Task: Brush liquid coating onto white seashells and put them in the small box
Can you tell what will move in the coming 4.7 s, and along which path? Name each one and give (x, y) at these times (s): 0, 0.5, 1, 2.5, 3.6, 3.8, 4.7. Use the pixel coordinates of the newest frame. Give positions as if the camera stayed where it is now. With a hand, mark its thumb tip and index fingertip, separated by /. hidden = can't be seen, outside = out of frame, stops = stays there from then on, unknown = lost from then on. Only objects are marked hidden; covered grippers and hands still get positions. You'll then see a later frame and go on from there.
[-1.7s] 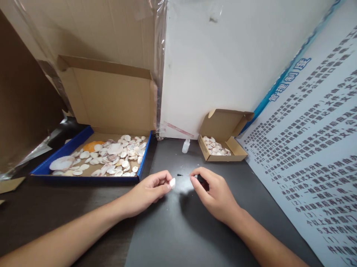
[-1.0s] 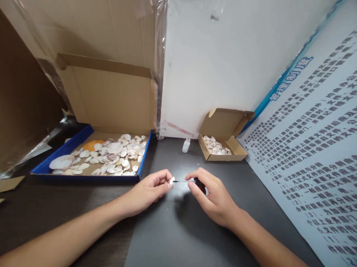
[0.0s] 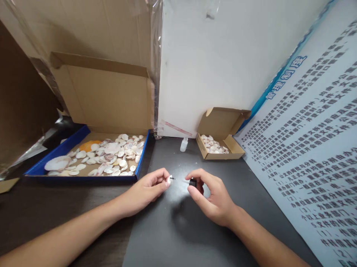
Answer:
small white seashell: (170, 179) (169, 179) (170, 179) (169, 175) stops
left hand: (175, 181)/(168, 186) (174, 180)/(168, 186) (174, 181)/(169, 186) (173, 175)/(168, 181) (168, 173)/(164, 177) (172, 175)/(166, 179) (171, 175)/(165, 178)

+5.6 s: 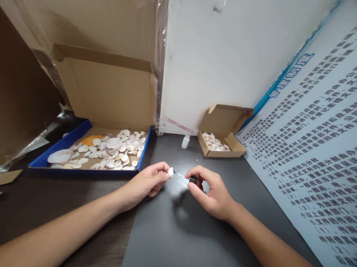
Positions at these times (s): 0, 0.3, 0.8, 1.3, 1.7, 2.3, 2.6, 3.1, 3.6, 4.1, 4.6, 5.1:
left hand: (174, 173)/(169, 177) (173, 172)/(167, 176) (173, 174)/(167, 176) (172, 174)/(167, 178) (169, 179)/(165, 179) (170, 180)/(165, 178) (175, 178)/(167, 180) (178, 179)/(169, 182) stops

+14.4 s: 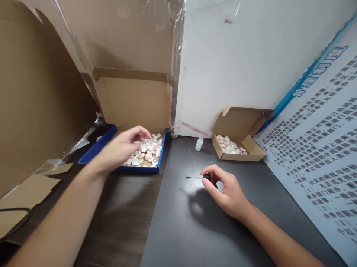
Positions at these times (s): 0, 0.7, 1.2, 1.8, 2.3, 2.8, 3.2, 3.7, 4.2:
black-capped applicator brush: (201, 177) (219, 130) (213, 130) (217, 132) (216, 134) (217, 136) (216, 134) (218, 135) (215, 134)
small clear bottle: (199, 144) (199, 144) (200, 144) (207, 146) stops
left hand: (139, 147)/(148, 141) (192, 148)/(193, 145) (203, 146)/(201, 146) (209, 149)/(205, 148) (212, 150)/(206, 151) stops
right hand: (204, 180)/(202, 178) (218, 129)/(217, 132) (212, 128)/(213, 131) (214, 129)/(217, 133) (216, 134)/(215, 133) (215, 135)/(217, 136) (215, 136)/(220, 135) (217, 133)/(218, 135) (213, 131)/(214, 133)

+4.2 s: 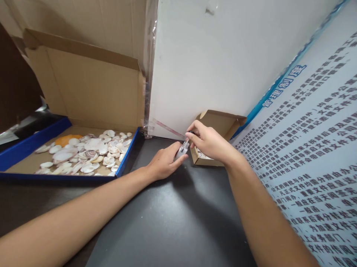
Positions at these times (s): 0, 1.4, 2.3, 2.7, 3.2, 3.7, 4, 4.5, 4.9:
black-capped applicator brush: (189, 138) (184, 138) (197, 136) (196, 135) (194, 134) (194, 136) (190, 136) (185, 136) (185, 136)
small clear bottle: (182, 151) (179, 150) (175, 149) (175, 149) (177, 149) (182, 153) stops
left hand: (187, 156)/(180, 156) (185, 153)/(181, 153) (177, 152)/(173, 151) (177, 153)/(173, 150) (179, 153)/(175, 152) (186, 156)/(180, 156) stops
right hand: (186, 134)/(188, 136) (184, 139)/(178, 138) (200, 130)/(203, 141) (199, 130)/(201, 141) (198, 129)/(199, 134) (194, 132)/(191, 130) (188, 136)/(185, 133) (184, 136)/(182, 135) (184, 136)/(181, 134)

